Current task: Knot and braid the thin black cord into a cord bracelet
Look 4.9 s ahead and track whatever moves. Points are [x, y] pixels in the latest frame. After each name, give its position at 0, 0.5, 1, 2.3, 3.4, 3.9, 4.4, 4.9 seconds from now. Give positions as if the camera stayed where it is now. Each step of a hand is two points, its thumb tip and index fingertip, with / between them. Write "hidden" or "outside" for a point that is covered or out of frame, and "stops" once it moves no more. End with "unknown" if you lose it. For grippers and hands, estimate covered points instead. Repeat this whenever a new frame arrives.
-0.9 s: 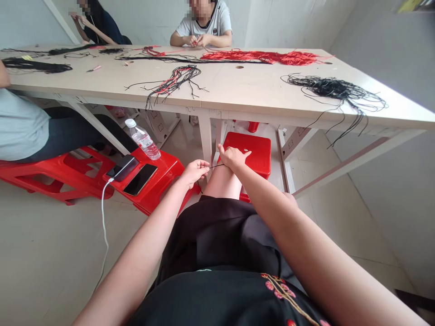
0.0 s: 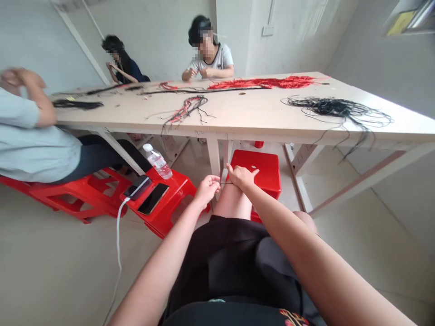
thin black cord: [225, 184] [226, 189] [225, 186] [227, 183] [236, 179] [244, 186] [248, 191] [250, 197]
left hand: [220, 184]/[220, 180] [222, 193]/[222, 190] [220, 184]/[220, 181] [222, 182]/[223, 181] [237, 183]/[236, 178] [238, 182]/[230, 178] [247, 190]/[239, 186] [248, 197]/[239, 192]
right hand: [229, 164]/[233, 175] [227, 169]/[232, 181] [230, 165]/[233, 176] [231, 162]/[234, 176] [234, 160]/[233, 174] [257, 185]/[255, 180] [251, 191]/[250, 194] [254, 195]/[252, 197]

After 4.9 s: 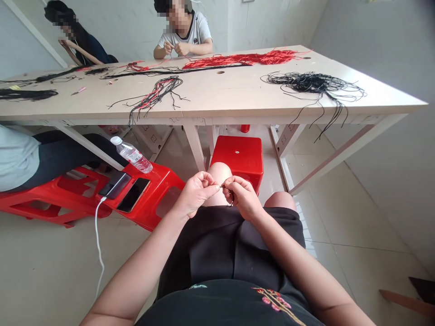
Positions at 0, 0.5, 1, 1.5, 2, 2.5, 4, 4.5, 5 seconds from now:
thin black cord: [222, 187] [221, 190] [215, 190] [215, 192] [205, 197] [204, 202] [204, 203] [217, 187] [220, 189]
left hand: [220, 188]/[211, 183] [222, 191]/[213, 188] [217, 192]/[209, 188] [216, 196]/[208, 193] [207, 200]/[201, 197] [210, 208]/[203, 204] [208, 207]/[199, 205] [205, 191]/[199, 190] [207, 195]/[204, 191]
right hand: [226, 184]/[225, 187] [224, 188]/[225, 192] [216, 191]/[216, 192] [217, 189]/[217, 194] [207, 197]/[206, 200] [204, 199]/[203, 204] [205, 196]/[203, 199] [236, 183]/[234, 187] [223, 204]/[220, 199]

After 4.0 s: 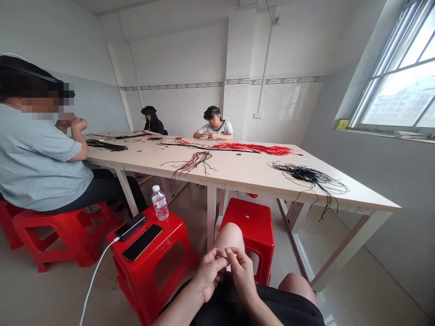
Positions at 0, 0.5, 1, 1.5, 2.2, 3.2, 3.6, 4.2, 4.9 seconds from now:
thin black cord: [226, 256] [236, 245] [238, 248] [237, 250] [238, 244] stops
left hand: [230, 261]/[221, 257] [225, 247]/[220, 244] [226, 251]/[224, 247] [229, 250]/[226, 246] [228, 248]/[224, 246] [224, 253]/[222, 251] stops
right hand: [229, 249]/[225, 253] [254, 245]/[251, 250] [241, 265]/[238, 259] [218, 292]/[219, 304] [225, 275]/[241, 248] [224, 275]/[240, 254] [225, 275]/[240, 254] [225, 275]/[241, 252] [233, 297]/[232, 285]

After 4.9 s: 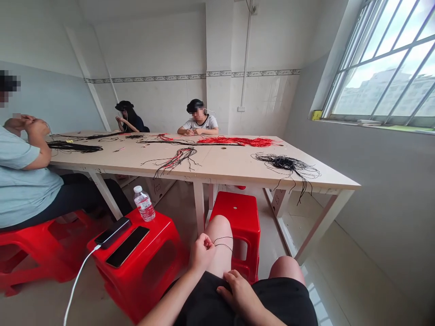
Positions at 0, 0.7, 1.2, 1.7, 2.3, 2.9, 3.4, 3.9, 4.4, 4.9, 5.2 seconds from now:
thin black cord: [223, 239] [227, 240] [217, 249] [221, 249] [225, 254] [226, 245] [224, 246] [227, 246] [219, 242] [217, 242] [216, 248]
left hand: [211, 247]/[210, 247] [215, 246]/[211, 244] [215, 248]/[213, 249] [215, 248]/[213, 248] [213, 257]/[210, 252] [214, 251]/[211, 246] [214, 250]/[211, 246] [214, 249]/[211, 246] [218, 244]/[212, 239] stops
right hand: [221, 289]/[220, 278] [220, 250]/[211, 240] [220, 247]/[215, 248] [225, 247]/[221, 251] [234, 250]/[235, 258] [240, 248]/[240, 250] [255, 249]/[254, 254] [214, 293]/[209, 301] [212, 274]/[220, 242] [212, 270]/[223, 241] [211, 257]/[217, 232]

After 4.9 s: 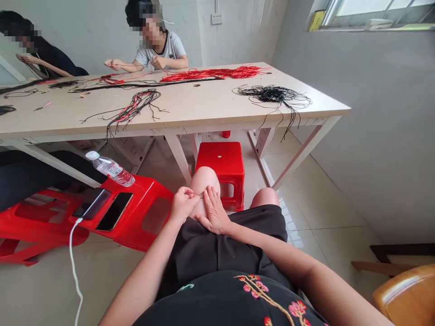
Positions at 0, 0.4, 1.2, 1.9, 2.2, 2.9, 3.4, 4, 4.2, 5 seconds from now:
thin black cord: [200, 195] [199, 200] [203, 197] [201, 188] [201, 185] [198, 179] stops
left hand: [202, 197]/[194, 194] [201, 198]/[194, 194] [200, 198]/[193, 194] [200, 190]/[194, 185] [199, 187]/[193, 182] [197, 182]/[190, 177] stops
right hand: [199, 218]/[206, 192] [196, 208]/[198, 186] [199, 202]/[204, 182] [203, 179]/[205, 166] [201, 175]/[203, 163] [196, 162]/[201, 153] [193, 161]/[201, 153] stops

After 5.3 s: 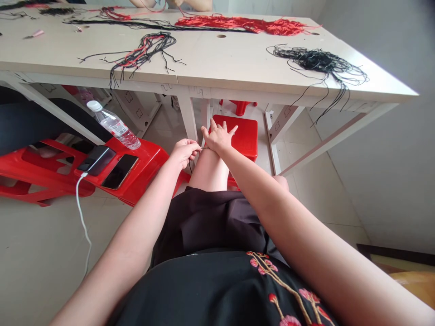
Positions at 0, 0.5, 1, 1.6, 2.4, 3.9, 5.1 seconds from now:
thin black cord: [204, 149] [201, 149] [198, 152] [197, 152] [194, 151] [205, 147] [218, 154]
left hand: [200, 150]/[196, 144] [195, 153]/[192, 148] [193, 158]/[191, 151] [189, 153]/[189, 152] [185, 156]/[187, 148] [211, 151]/[204, 145] [207, 153]/[200, 148]
right hand: [203, 127]/[213, 119] [204, 127]/[213, 119] [204, 127]/[212, 120] [204, 127]/[212, 121] [204, 127]/[212, 121] [202, 128]/[212, 120] [234, 165]/[225, 168]

